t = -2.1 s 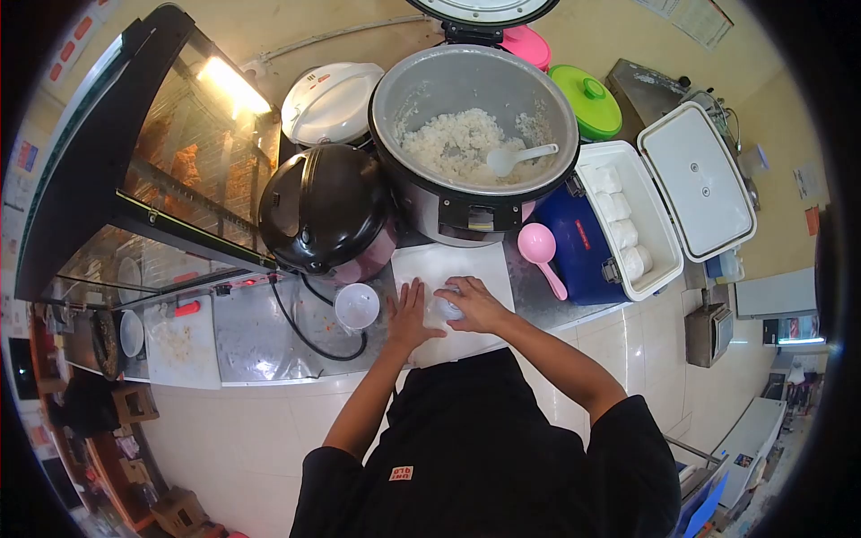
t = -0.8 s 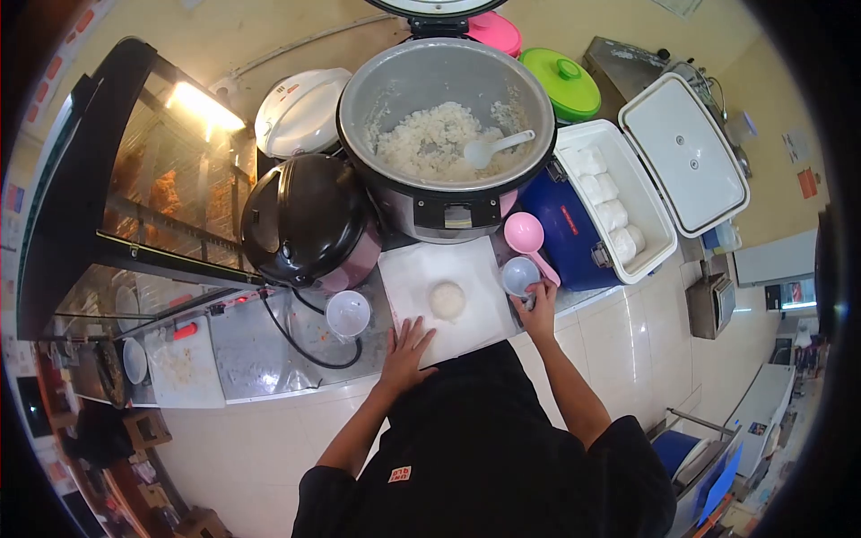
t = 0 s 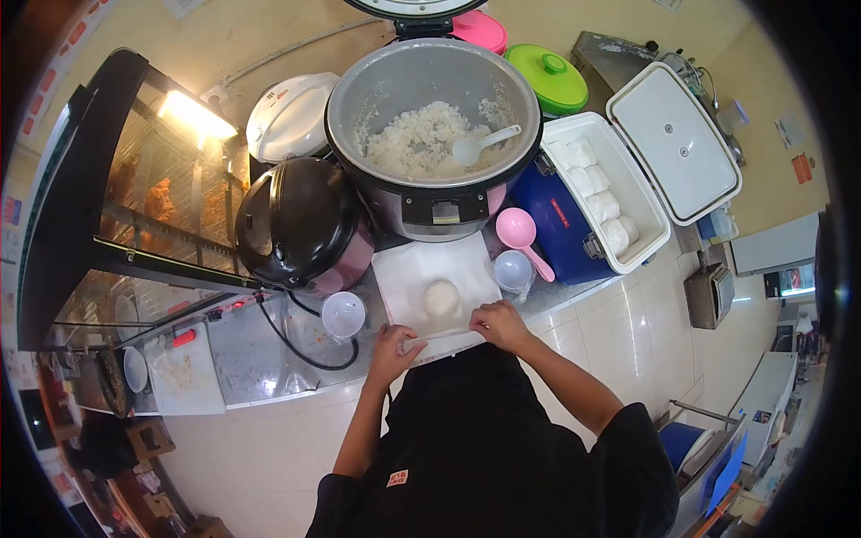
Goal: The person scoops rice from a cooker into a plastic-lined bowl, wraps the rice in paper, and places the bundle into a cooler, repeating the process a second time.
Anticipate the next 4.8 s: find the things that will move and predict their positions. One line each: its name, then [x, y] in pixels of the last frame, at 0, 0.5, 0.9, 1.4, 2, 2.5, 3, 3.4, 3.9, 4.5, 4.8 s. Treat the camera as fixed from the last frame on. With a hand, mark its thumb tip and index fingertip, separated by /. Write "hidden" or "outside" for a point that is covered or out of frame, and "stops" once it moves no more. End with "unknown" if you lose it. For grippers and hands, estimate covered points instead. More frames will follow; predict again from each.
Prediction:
left hand: [420, 340]/[413, 340] [405, 328]/[407, 326] [406, 329]/[405, 329] [409, 342]/[407, 330] [407, 330]/[406, 332] [412, 338]/[409, 331] [391, 310]/[394, 315] [392, 308]/[391, 303] [455, 346]/[453, 317] [456, 346]/[452, 316] [445, 337]/[447, 309]
right hand: [475, 327]/[476, 324] [472, 314]/[471, 304] [479, 323]/[479, 317] [481, 320]/[480, 316] [475, 325]/[477, 321] [486, 324]/[479, 315] [490, 305]/[486, 309] [485, 299]/[485, 310] [506, 303]/[501, 323] [461, 267]/[461, 242] [474, 272]/[469, 247]

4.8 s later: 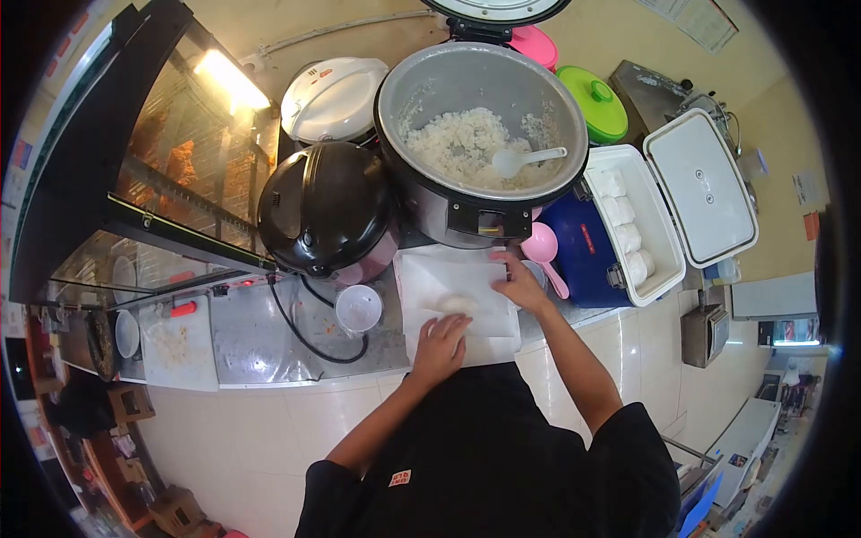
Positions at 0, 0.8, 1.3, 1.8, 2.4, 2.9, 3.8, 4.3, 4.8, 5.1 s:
white wrapping paper sheet: [457, 299] [459, 314] [459, 313] [457, 313] [454, 314] [452, 312] [459, 318] [473, 325] [560, 297] [631, 263]
left hand: [461, 344]/[467, 317] [468, 321]/[468, 313] [445, 352]/[453, 332] [414, 332]/[422, 320] [430, 342]/[435, 327] [429, 316]/[427, 304] [438, 318]/[439, 312] [455, 307]/[467, 305] [530, 261]/[559, 275] [619, 254]/[609, 244]
right hand: [497, 284]/[495, 258] [467, 300]/[460, 292] [459, 341]/[446, 315] [461, 347]/[446, 321] [492, 329]/[478, 315] [476, 305]/[474, 296] [476, 309]/[475, 296] [498, 325]/[492, 322] [581, 297]/[588, 283] [639, 290]/[644, 245]

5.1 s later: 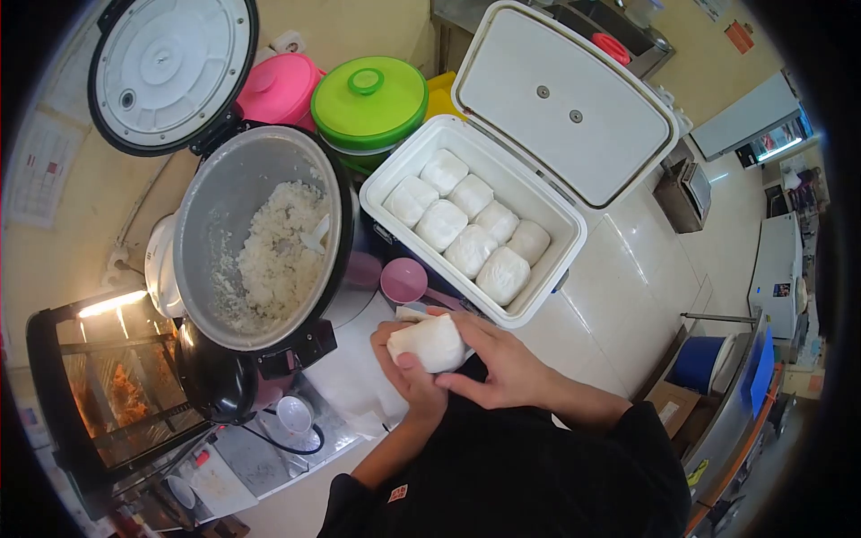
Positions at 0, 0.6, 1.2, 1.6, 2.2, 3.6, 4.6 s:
plastic-lined small bowl: hidden hidden hidden hidden [414, 321] [311, 395] [216, 415]
white rice paddle: [316, 235] [316, 235] [316, 235] [316, 235] [316, 235] [252, 199] [268, 247]
white wrapping paper sheet: [428, 344] [443, 170] [435, 169] [431, 176] [408, 187] stops
left hand: [396, 352]/[405, 319] [397, 201]/[373, 179] [457, 230]/[430, 195] [456, 233]/[430, 196] [411, 328]/[394, 319] [291, 383]/[316, 369] [197, 415]/[217, 377]
right hand: [447, 376]/[437, 312] [442, 167]/[447, 155] [454, 198]/[436, 159] [450, 191]/[420, 170] [396, 351]/[387, 349] [270, 195]/[266, 195] [274, 240]/[274, 249]

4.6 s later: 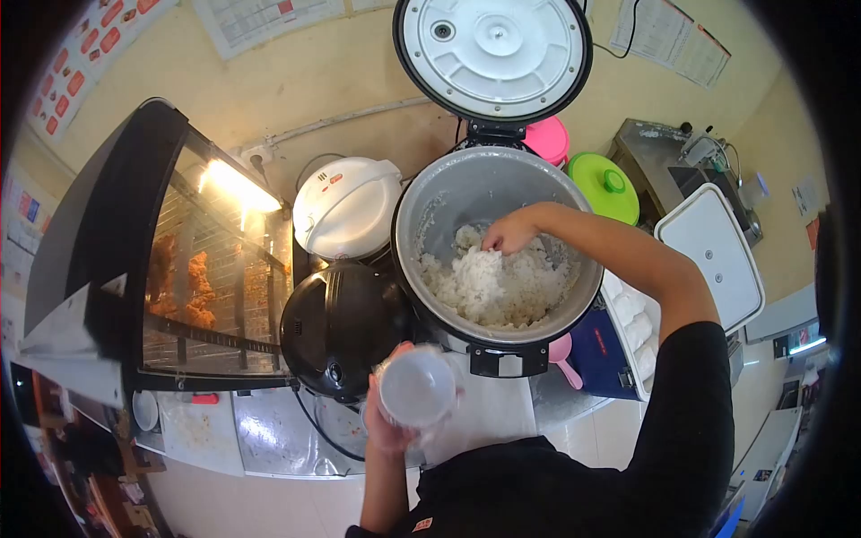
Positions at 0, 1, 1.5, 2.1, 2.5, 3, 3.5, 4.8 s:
plastic-lined small bowl: [416, 387] [457, 255] [363, 301] [363, 309] [352, 328] [355, 326] [401, 295] [480, 250]
white rice paddle: [486, 256] [478, 235] [443, 255] [448, 263] [451, 269] [455, 277] [488, 237] [494, 248]
left hand: [362, 376]/[414, 346] [410, 233]/[452, 219] [309, 285]/[345, 260] [307, 299]/[343, 272] [296, 322]/[329, 293] [299, 319]/[334, 291] [339, 286]/[386, 258] [444, 230]/[487, 221]
right hand: [505, 254]/[489, 261] [494, 239]/[513, 234] [454, 247]/[448, 251] [471, 284]/[473, 291] [482, 288]/[479, 289] [459, 278]/[459, 277] [506, 225]/[504, 227] [526, 266]/[502, 256]

